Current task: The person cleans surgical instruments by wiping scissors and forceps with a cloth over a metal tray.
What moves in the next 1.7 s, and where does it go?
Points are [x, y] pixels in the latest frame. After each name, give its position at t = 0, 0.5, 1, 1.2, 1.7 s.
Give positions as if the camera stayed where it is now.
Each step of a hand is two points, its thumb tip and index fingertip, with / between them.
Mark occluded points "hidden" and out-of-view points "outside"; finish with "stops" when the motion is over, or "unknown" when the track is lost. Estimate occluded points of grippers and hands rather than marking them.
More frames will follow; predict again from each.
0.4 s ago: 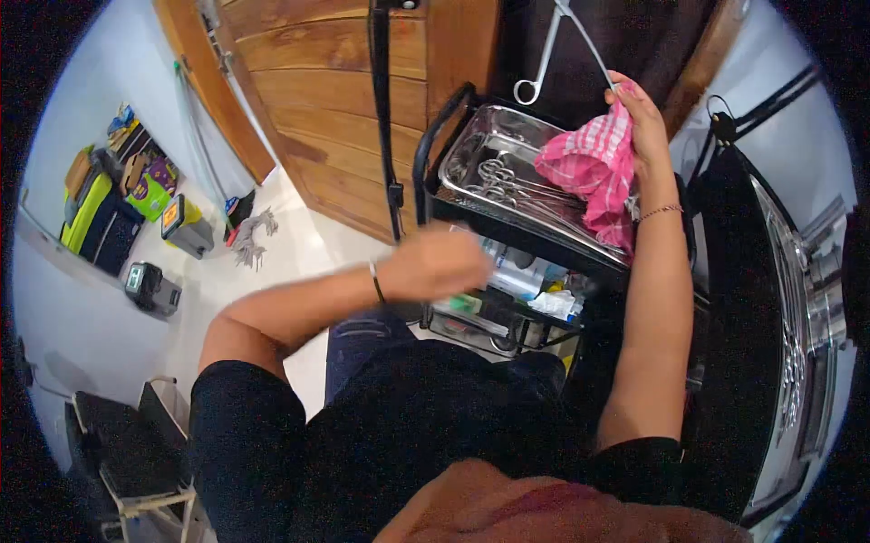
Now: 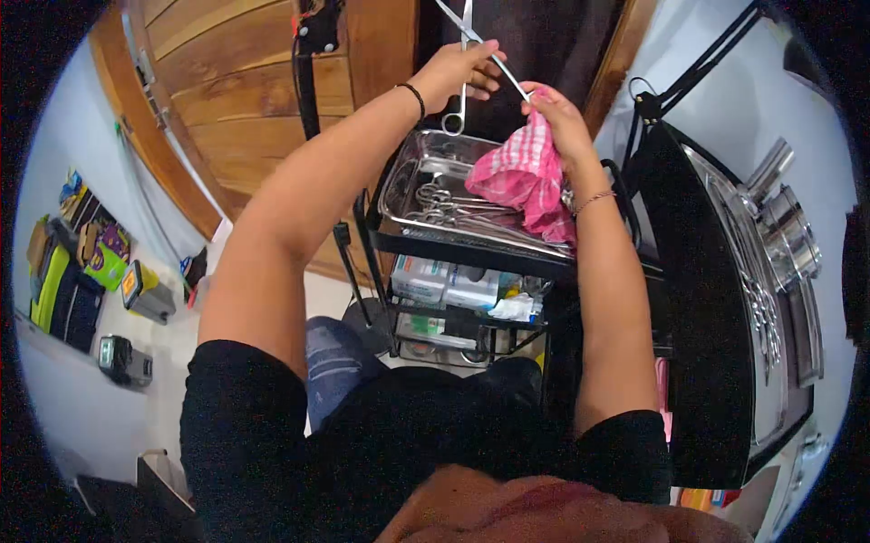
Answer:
steel surgical scissors: [470, 43] [470, 58] [503, 81] [511, 94] [507, 103]
pink checkered cloth: [525, 170] [531, 175] [527, 143] [539, 140] [535, 154]
left hand: [492, 49]/[497, 59] [493, 56]/[495, 74] [513, 87]/[505, 106] [517, 106]/[506, 124] [520, 108]/[508, 125]
right hand: [534, 101]/[521, 89] [531, 111]/[528, 107] [513, 73]/[511, 59] [539, 76]/[540, 67] [528, 83]/[530, 78]

